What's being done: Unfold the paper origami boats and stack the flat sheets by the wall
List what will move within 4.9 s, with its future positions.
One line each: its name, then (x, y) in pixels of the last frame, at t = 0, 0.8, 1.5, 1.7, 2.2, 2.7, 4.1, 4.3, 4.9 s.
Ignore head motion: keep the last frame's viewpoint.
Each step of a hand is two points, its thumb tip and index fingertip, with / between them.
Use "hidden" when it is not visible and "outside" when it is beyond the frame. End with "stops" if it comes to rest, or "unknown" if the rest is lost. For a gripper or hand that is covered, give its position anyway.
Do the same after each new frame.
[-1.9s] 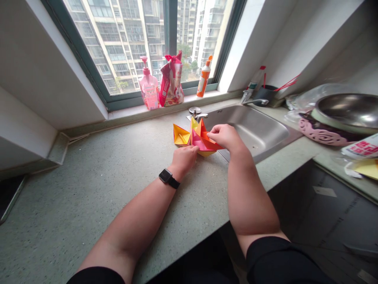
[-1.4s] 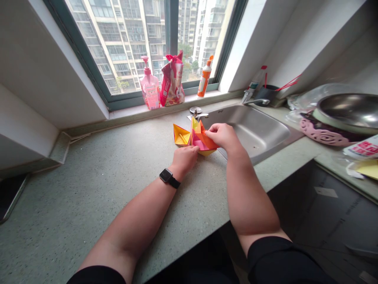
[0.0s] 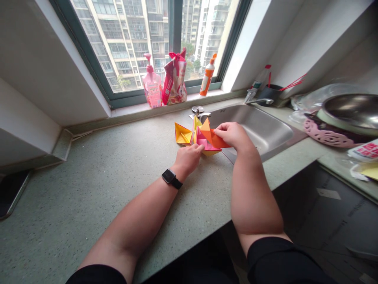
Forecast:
orange origami paper boat: (211, 136) (209, 139) (200, 142) (201, 142) (200, 140) (200, 145) stops
left hand: (197, 153)/(201, 152) (197, 153)/(201, 152) (197, 152)/(197, 152) (196, 152)/(196, 153) (193, 151)/(192, 153) (198, 139)/(190, 155) (130, 171)/(123, 185) stops
right hand: (215, 133)/(215, 136) (212, 136)/(213, 139) (205, 147)/(207, 149) (206, 148)/(207, 150) (205, 144)/(204, 146) (205, 121)/(209, 132) (140, 176)/(150, 183) (141, 176)/(150, 183) (143, 176)/(149, 182)

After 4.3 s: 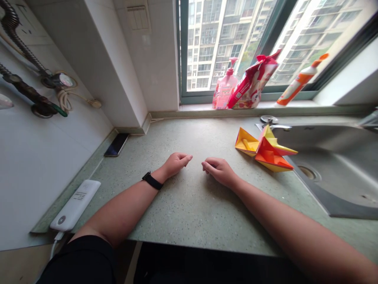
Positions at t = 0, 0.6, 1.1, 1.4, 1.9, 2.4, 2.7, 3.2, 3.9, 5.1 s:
orange origami paper boat: (270, 155) (270, 155) (270, 155) (270, 155) (270, 155) (270, 155) (270, 155) (275, 155) (235, 155) (193, 167)
pink and yellow nested paper boats: (272, 166) (272, 166) (272, 166) (272, 166) (272, 166) (272, 166) (272, 166) (273, 165) (233, 163) (199, 176)
left hand: (194, 157)/(183, 166) (195, 158)/(185, 167) (196, 159)/(186, 168) (195, 159)/(187, 168) (195, 160)/(187, 169) (195, 159)/(188, 168) (195, 160)/(188, 168) (195, 160)/(188, 168) (190, 154)/(186, 161) (184, 153)/(183, 154)
right hand: (201, 164)/(204, 173) (202, 165)/(202, 172) (202, 165)/(202, 172) (202, 166)/(202, 172) (201, 166)/(202, 172) (250, 132)/(243, 133) (289, 131)/(294, 144) (272, 161)/(282, 164) (235, 155)/(242, 163) (200, 162)/(201, 167)

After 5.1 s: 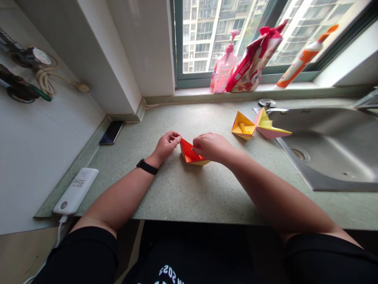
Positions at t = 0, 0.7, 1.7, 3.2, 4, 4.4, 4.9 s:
orange origami paper boat: (190, 152) (190, 149) (204, 123) (185, 136) (190, 140) (188, 138) (186, 133)
pink and yellow nested paper boats: (196, 161) (189, 155) (200, 159) (197, 177) stops
left hand: (181, 138)/(180, 139) (184, 141)/(182, 142) (188, 147)/(188, 146) (182, 135)/(180, 130) (188, 141)/(187, 132) (187, 139)/(184, 127) (179, 129)/(178, 132)
right hand: (196, 147)/(197, 152) (185, 145)/(188, 148) (214, 111)/(211, 116) (190, 136)/(188, 136) (187, 138)/(187, 136) (189, 134)/(188, 137) (202, 121)/(203, 128)

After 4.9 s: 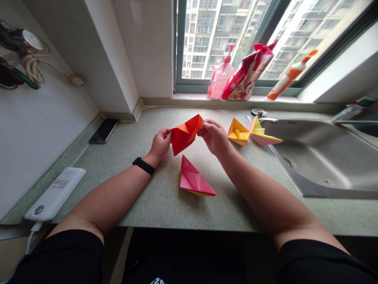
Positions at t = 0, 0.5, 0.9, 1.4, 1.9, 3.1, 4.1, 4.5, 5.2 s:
orange origami paper boat: (185, 134) (178, 131) (181, 130) (183, 127) (179, 126) (188, 131) (184, 139) (181, 140) (182, 127)
left hand: (177, 130)/(175, 133) (170, 129)/(169, 133) (172, 128)/(170, 133) (176, 130)/(172, 134) (175, 131)/(172, 136) (179, 132)/(176, 139) (178, 132)/(182, 133) (172, 126)/(176, 131) (164, 120)/(171, 126)
right hand: (201, 123)/(202, 130) (193, 131)/(196, 134) (182, 145)/(183, 148) (187, 141)/(186, 144) (192, 131)/(193, 136) (193, 129)/(192, 127) (187, 137)/(185, 137) (186, 139)/(184, 137) (196, 128)/(194, 128)

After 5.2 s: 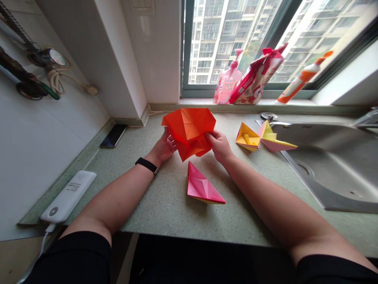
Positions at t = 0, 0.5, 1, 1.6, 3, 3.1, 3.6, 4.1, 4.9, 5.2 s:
orange origami paper boat: (189, 133) (189, 134) (192, 131) (190, 133) (190, 138) (190, 139) (188, 141) (187, 145) (188, 142) (189, 143)
left hand: (171, 126)/(178, 131) (180, 132)/(188, 134) (173, 127)/(176, 130) (167, 127)/(171, 128) (183, 149)/(187, 143) (185, 153)/(184, 143) (188, 169)/(183, 143) (187, 169)/(183, 143) (186, 168)/(182, 143) (172, 148)/(167, 136)
right hand: (203, 133)/(201, 133) (200, 135)/(198, 134) (214, 127)/(213, 127) (215, 127)/(212, 129) (192, 155)/(188, 147) (191, 157)/(188, 148) (184, 152)/(180, 143) (190, 132)/(193, 122) (188, 142)/(190, 132) (204, 138)/(209, 129)

